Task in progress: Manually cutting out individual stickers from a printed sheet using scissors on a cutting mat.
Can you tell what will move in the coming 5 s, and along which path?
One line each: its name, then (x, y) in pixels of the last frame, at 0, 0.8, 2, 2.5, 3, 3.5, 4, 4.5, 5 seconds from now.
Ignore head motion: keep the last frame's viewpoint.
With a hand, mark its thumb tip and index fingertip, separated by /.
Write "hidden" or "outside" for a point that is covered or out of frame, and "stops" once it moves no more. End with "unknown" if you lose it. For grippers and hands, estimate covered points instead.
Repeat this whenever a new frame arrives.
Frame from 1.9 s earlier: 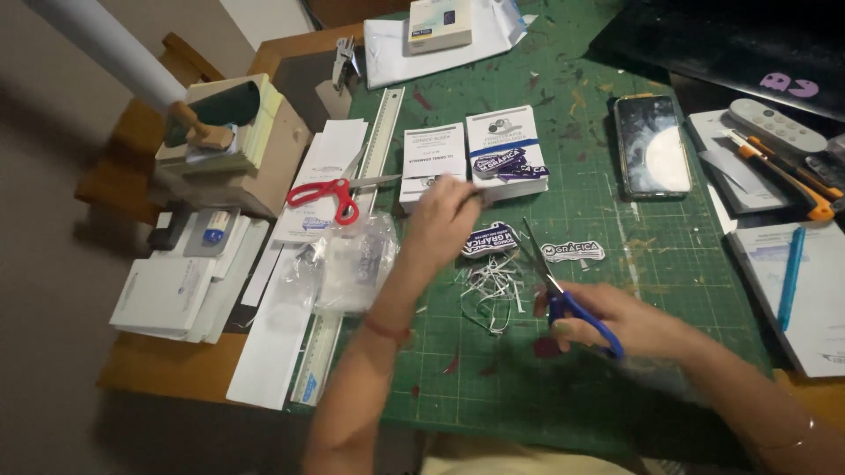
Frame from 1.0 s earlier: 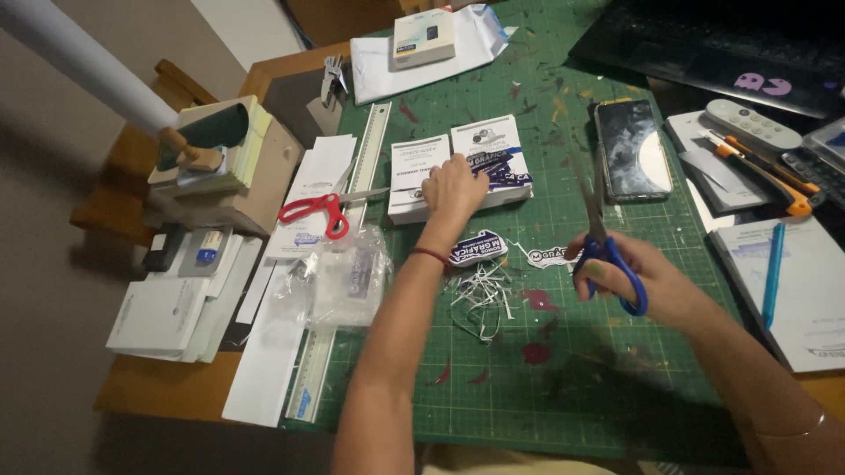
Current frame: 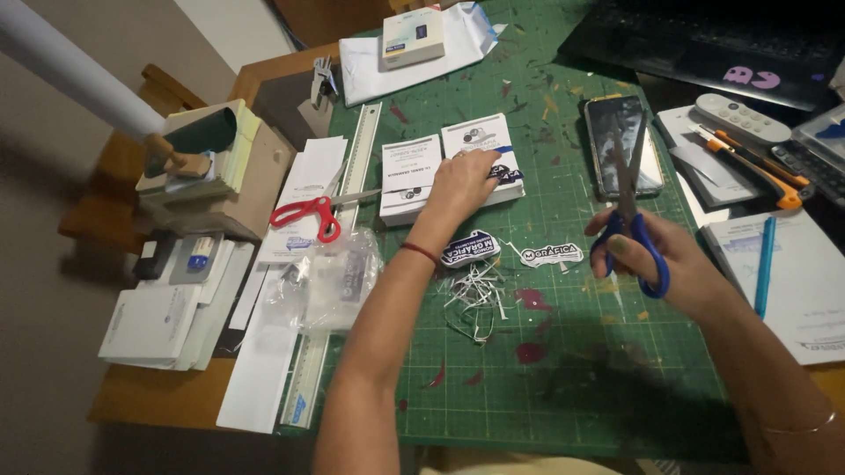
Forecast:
blue-handled scissors: (627, 218) (606, 230) (543, 288) stops
purple logo sticker: (499, 172) (477, 178) stops
purple logo sticker: (470, 248) (472, 247) (499, 252) (494, 254) (496, 254) (499, 253) (497, 252) (497, 257) (502, 260)
left hand: (496, 178)/(495, 158) (468, 251)/(465, 238) (484, 255)/(497, 237) (478, 256)/(493, 235) (481, 257)/(494, 236) (487, 257)/(496, 237) stops
right hand: (613, 246)/(590, 236) (589, 254)/(572, 245) (526, 321)/(522, 305) (528, 323)/(521, 309) (528, 323)/(523, 308) (531, 319)/(523, 307) (532, 325)/(532, 316) (540, 325)/(543, 322) (535, 321)/(535, 315)

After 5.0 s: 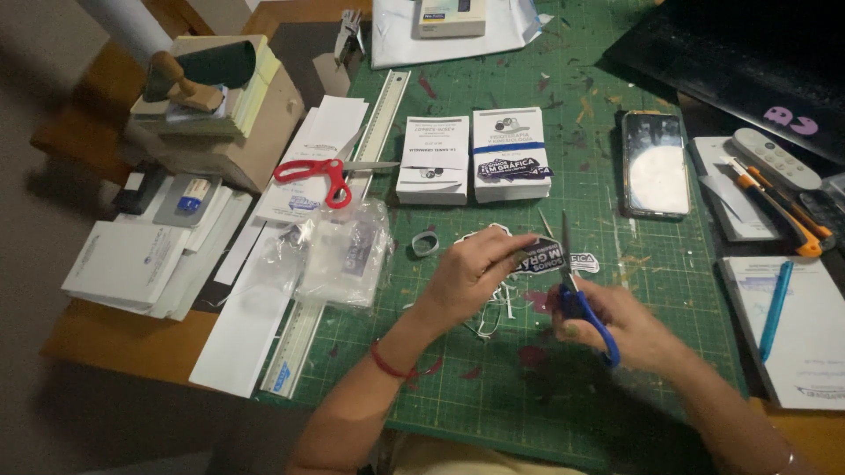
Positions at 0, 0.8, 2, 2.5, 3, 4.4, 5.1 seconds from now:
blue-handled scissors: (570, 290) (570, 290) (561, 290) (565, 289) (561, 294) (559, 302) (556, 300)
purple logo sticker: (539, 257) (540, 263) (526, 249) (530, 257) (523, 258) (519, 269) (499, 242)
left hand: (519, 257)/(535, 234) (520, 263)/(537, 243) (527, 270)/(537, 276) (538, 278)/(544, 284) (523, 284)/(521, 296) (522, 293)/(519, 309) (503, 260)/(521, 246)
right hand: (558, 324)/(553, 318) (556, 330)/(554, 322) (548, 332)/(546, 319) (544, 334)/(546, 319) (550, 336)/(543, 320) (548, 341)/(548, 336) (546, 337)/(548, 330)

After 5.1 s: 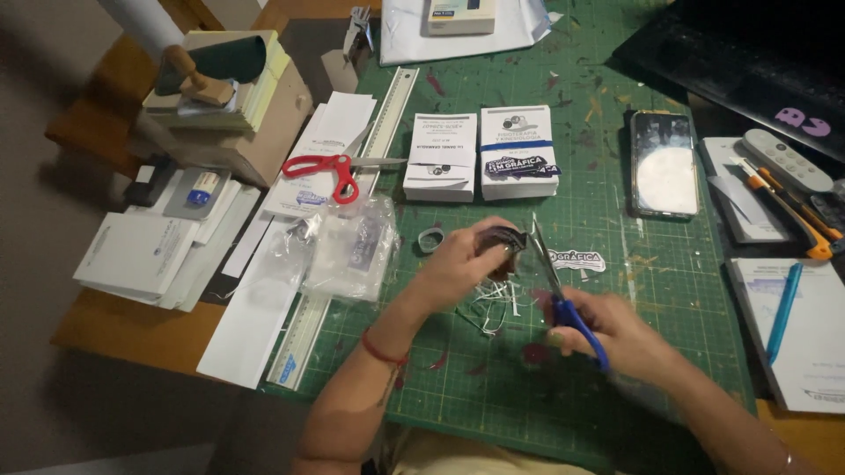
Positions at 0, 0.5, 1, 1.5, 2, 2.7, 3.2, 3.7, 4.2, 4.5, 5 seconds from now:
purple logo sticker: (503, 241) (529, 224) (548, 238) (548, 239) (551, 240) (551, 242) (563, 247) (561, 250) (562, 252) (559, 244) (557, 244)
left hand: (507, 260)/(525, 246) (517, 260)/(510, 266) (534, 268)/(516, 279) (537, 266)/(516, 283) (538, 264)/(514, 281) (536, 269)/(513, 284) (530, 261)/(529, 272) (525, 265)/(523, 274) (526, 268)/(526, 278) (549, 280)/(532, 296) (554, 276)/(536, 304)
right hand: (549, 338)/(551, 331) (544, 344)/(547, 336) (546, 338)/(544, 327) (549, 336)/(541, 322) (549, 333)/(537, 316) (549, 336)/(539, 320) (548, 344)/(548, 336) (546, 347)/(548, 339) (547, 344)/(547, 334) stops

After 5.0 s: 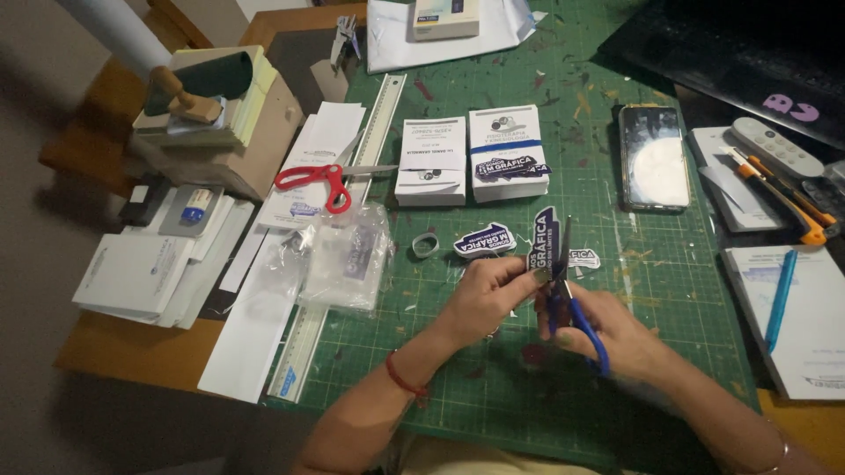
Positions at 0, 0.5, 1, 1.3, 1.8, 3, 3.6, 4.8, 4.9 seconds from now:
blue-handled scissors: (561, 292) (564, 289) (569, 288) (573, 287) (578, 284) (557, 293) (555, 294) (561, 295) (562, 293)
purple logo sticker: (545, 244) (550, 248) (556, 253) (559, 258) (562, 262) (528, 260) (530, 268) (543, 289) (546, 289)
left hand: (544, 277)/(528, 306) (553, 281)/(547, 310) (566, 288)/(544, 320) (563, 291)/(541, 320) (563, 295)/(542, 322) (522, 262)/(532, 264) (526, 267)/(533, 272) (540, 281)/(536, 305) (543, 280)/(537, 306)
right hand: (552, 338)/(542, 328) (549, 338)/(548, 327) (547, 325)/(543, 317) (547, 325)/(544, 315) (555, 320)/(549, 312) (541, 332)/(543, 318) (544, 333)/(539, 320) (552, 337)/(540, 324) (550, 343)/(538, 322)

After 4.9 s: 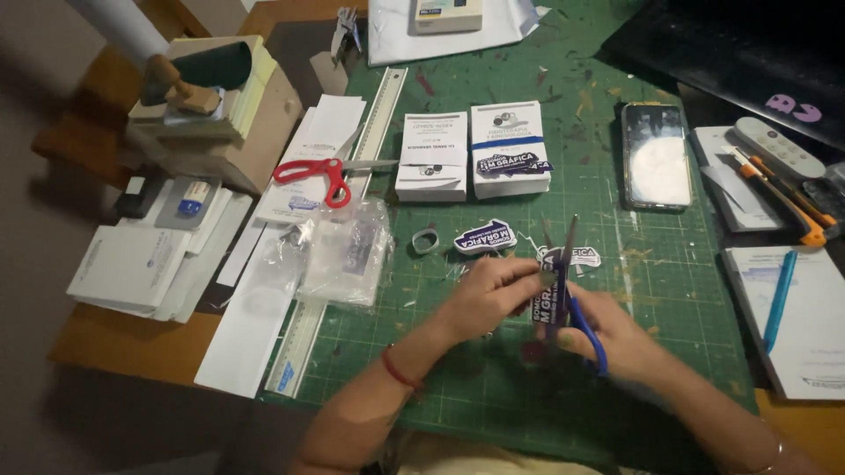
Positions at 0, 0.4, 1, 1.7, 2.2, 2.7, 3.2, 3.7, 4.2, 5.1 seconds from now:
blue-handled scissors: (564, 293) (567, 295) (566, 283) (599, 270) (590, 275) (549, 304) (558, 296) stops
purple logo sticker: (549, 289) (553, 291) (539, 288) (549, 292) (534, 260) (516, 243) (526, 257) (526, 258) (518, 250) (508, 243)
left hand: (546, 280)/(540, 307) (551, 281)/(544, 309) (537, 282)/(535, 297) (544, 321)/(551, 293) (555, 270)/(541, 297) (525, 255)/(525, 280) (536, 271)/(535, 309) (534, 275)/(538, 299) (530, 271)/(532, 288) (518, 272)/(514, 284)
right hand: (552, 344)/(539, 322) (554, 338)/(541, 319) (553, 325)/(545, 308) (577, 294)/(571, 296) (558, 300)/(557, 290) (531, 349)/(530, 322) (540, 338)/(532, 290) (541, 340)/(531, 285) (541, 341)/(536, 323) (546, 330)/(545, 327)

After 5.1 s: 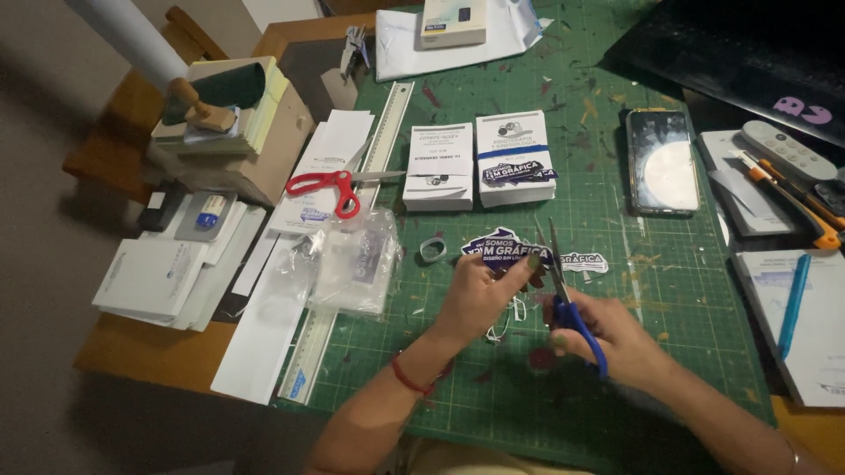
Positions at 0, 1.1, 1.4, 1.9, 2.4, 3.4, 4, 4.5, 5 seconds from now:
purple logo sticker: (512, 251) (518, 253) (520, 258) (517, 257) (521, 254) (533, 241) (545, 248) stops
left hand: (522, 279)/(518, 290) (530, 276)/(523, 290) (531, 278)/(520, 295) (531, 277)/(520, 294) (527, 278)/(520, 284) (528, 260)/(526, 261) (540, 267)/(535, 265) (540, 267)/(535, 265) (532, 267)/(529, 267)
right hand: (551, 336)/(551, 334) (553, 340)/(545, 333) (555, 342)/(545, 336) (550, 344)/(550, 338) (553, 330)/(550, 325) (537, 357)/(540, 331) (537, 351)/(545, 339) (541, 348)/(547, 340) (548, 351)/(549, 341)

